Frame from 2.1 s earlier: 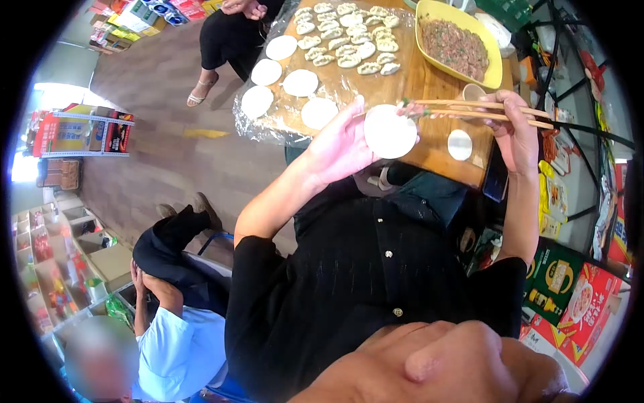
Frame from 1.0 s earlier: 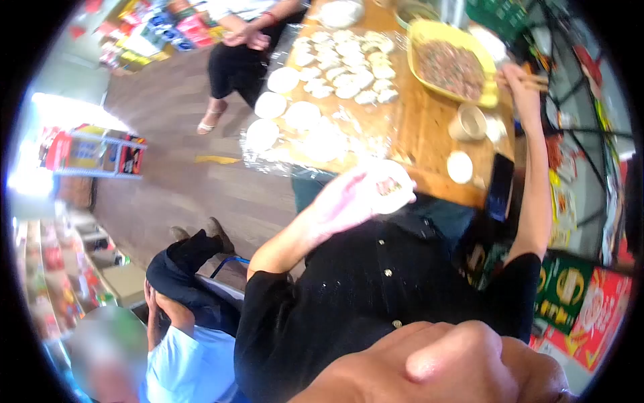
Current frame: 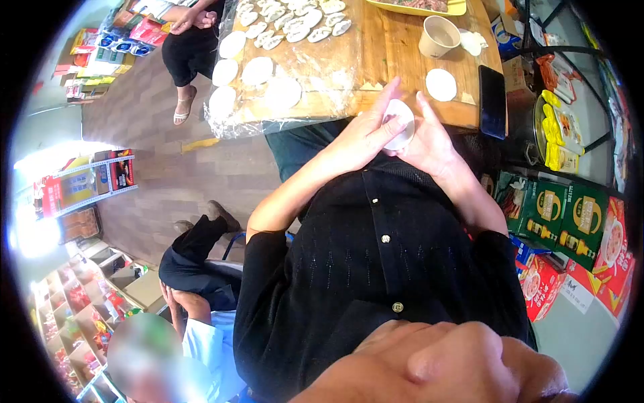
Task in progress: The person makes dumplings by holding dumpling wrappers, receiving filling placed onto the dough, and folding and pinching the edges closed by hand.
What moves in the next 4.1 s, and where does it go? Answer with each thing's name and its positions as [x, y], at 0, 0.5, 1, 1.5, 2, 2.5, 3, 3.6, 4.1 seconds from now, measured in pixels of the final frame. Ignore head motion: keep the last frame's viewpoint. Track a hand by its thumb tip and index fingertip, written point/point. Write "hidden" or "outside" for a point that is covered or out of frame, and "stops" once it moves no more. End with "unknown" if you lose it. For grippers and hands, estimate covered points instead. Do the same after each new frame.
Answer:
dumpling wrapper with meat filling: [397, 125] [423, 115] [460, 115] [454, 107] [451, 92] [450, 84] [453, 103] [460, 98] [459, 85]
left hand: [405, 121]/[396, 83] [423, 53]/[423, 28] [460, 55]/[442, 36] [459, 111]/[460, 81] [429, 136]/[435, 101] [446, 146]/[452, 107] [465, 55]/[452, 36] [470, 99]/[464, 77] [467, 135]/[469, 104]
right hand: [421, 93]/[383, 104] [448, 92]/[408, 94] [486, 98]/[452, 88] [485, 91]/[455, 80] [481, 80]/[453, 68] [473, 77]/[450, 66] [484, 88]/[444, 77] [487, 84]/[458, 71] [488, 82]/[458, 67]

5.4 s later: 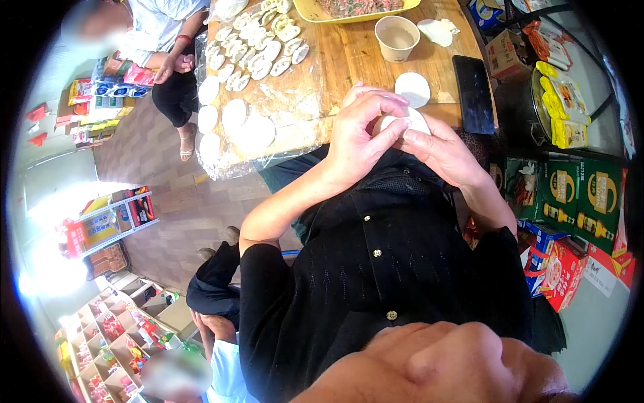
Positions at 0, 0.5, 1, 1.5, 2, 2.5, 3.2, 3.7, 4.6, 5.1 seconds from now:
dumpling wrapper with meat filling: [404, 126] [405, 130] [393, 131] [336, 134] [288, 148] [278, 155] [283, 149] [280, 147] [289, 155] [289, 155]
left hand: [404, 124]/[400, 116] [407, 127]/[401, 121] [392, 131]/[381, 108] [325, 139]/[328, 126] [287, 152]/[286, 145] [287, 159]/[283, 149] [275, 154]/[280, 136] [272, 151]/[278, 141] [292, 156]/[292, 150] [287, 155]/[290, 149]
right hand: [409, 131]/[388, 114] [410, 132]/[386, 123] [393, 137]/[377, 127] [336, 143]/[319, 127] [296, 148]/[289, 142] [281, 154]/[273, 148] [293, 144]/[284, 131] [299, 147]/[287, 120] [306, 148]/[290, 122] [306, 150]/[292, 121]

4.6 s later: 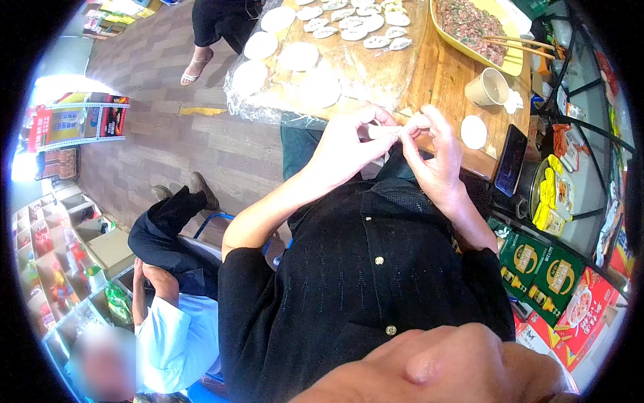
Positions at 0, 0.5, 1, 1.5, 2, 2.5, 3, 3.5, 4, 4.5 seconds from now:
left hand: [396, 137]/[394, 130] [390, 133]/[389, 128] [391, 134]/[390, 125] [387, 129]/[384, 123] [385, 126]/[385, 122] [386, 133]/[385, 132] [384, 135]/[384, 128] [375, 135]/[377, 126] stops
right hand: [402, 136]/[417, 106] [401, 138]/[413, 105] [396, 134]/[423, 98] [391, 141]/[411, 102] [396, 132]/[423, 92] [392, 135]/[403, 109] [384, 150]/[395, 112] [388, 137]/[408, 105] [383, 139]/[395, 110] [383, 141]/[385, 120]

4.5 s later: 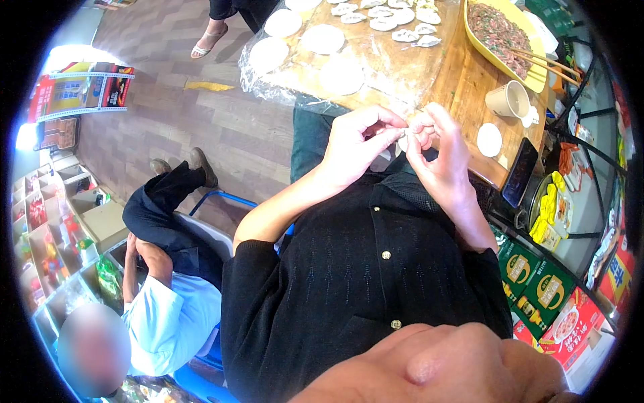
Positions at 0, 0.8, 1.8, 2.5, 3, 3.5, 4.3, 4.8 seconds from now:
dumpling wrapper with meat filling: [406, 136] [405, 115] [417, 100] [363, 30] [378, 31] [431, 57] [428, 58] [426, 58]
left hand: [398, 131]/[401, 126] [411, 134]/[414, 104] [426, 110]/[426, 93] [374, 35]/[373, 24] [387, 36]/[391, 24] [435, 62]/[443, 52] [437, 64]/[441, 55] [331, 67]/[329, 63]
right hand: [409, 138]/[415, 118] [418, 130]/[417, 106] [445, 111]/[450, 96] [474, 120]/[476, 112] [473, 123]/[473, 114] [473, 121]/[474, 114] [468, 119]/[465, 112] [466, 118]/[460, 110]

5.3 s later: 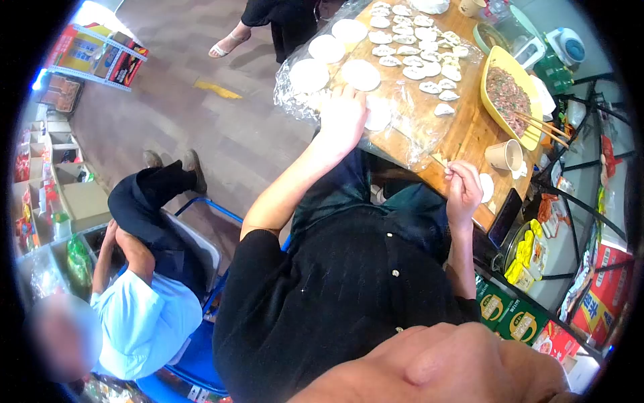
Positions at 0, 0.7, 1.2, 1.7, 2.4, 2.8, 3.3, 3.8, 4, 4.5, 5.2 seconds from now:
wooden chopsticks: [542, 126] [542, 126] [542, 126] [542, 126] [542, 125] [565, 129] [534, 115] [538, 110] [542, 92] [542, 94] [531, 99]
round white dumpling wrapper: [373, 113] [392, 136] [418, 183] [430, 191] [428, 196] [427, 193] [427, 191] [422, 188] stops
left hand: [364, 112]/[361, 98] [398, 144]/[398, 140] [422, 169]/[431, 169] [446, 176]/[453, 180] [439, 188]/[445, 189] [438, 182]/[440, 186] [438, 184]/[440, 185] [433, 179]/[434, 179] stops
right hand: [456, 175]/[451, 167] [407, 157]/[416, 132] [431, 174]/[431, 163] [522, 193]/[521, 180] [549, 128]/[555, 121] [562, 118]/[558, 112] [534, 113]/[530, 105] [541, 105]/[537, 101] [546, 93]/[543, 87] [541, 89]/[536, 83] [530, 95]/[526, 91]

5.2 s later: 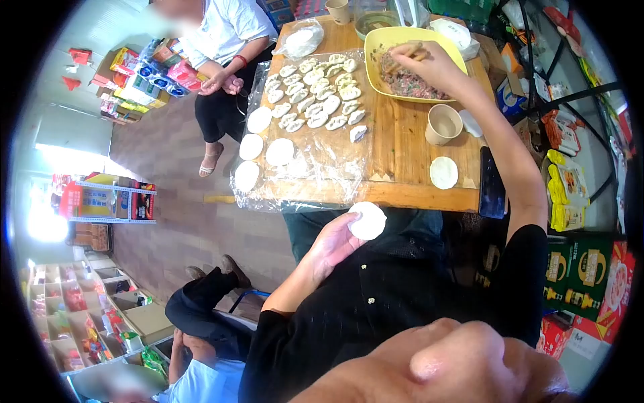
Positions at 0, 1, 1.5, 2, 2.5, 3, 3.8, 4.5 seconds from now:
wooden chopsticks: [408, 55] [417, 69] [435, 62] [461, 59] [451, 54] [468, 55] [458, 50] [441, 43]
round white dumpling wrapper: [366, 221] [375, 236] [369, 226] [380, 234] [378, 233] [376, 240] [369, 241] hidden
left hand: [358, 212]/[372, 207] [362, 232]/[377, 225] [353, 223]/[372, 213] [367, 231]/[383, 222] [368, 231]/[385, 221] [365, 238]/[382, 228] [357, 238]/[376, 228] unknown
right hand: [397, 56]/[398, 53] [412, 61]/[412, 60] [444, 55]/[437, 50] [469, 49]/[460, 44] [452, 42]/[446, 39] [472, 46]/[466, 40] [472, 45]/[466, 40] [448, 33]/[444, 30]

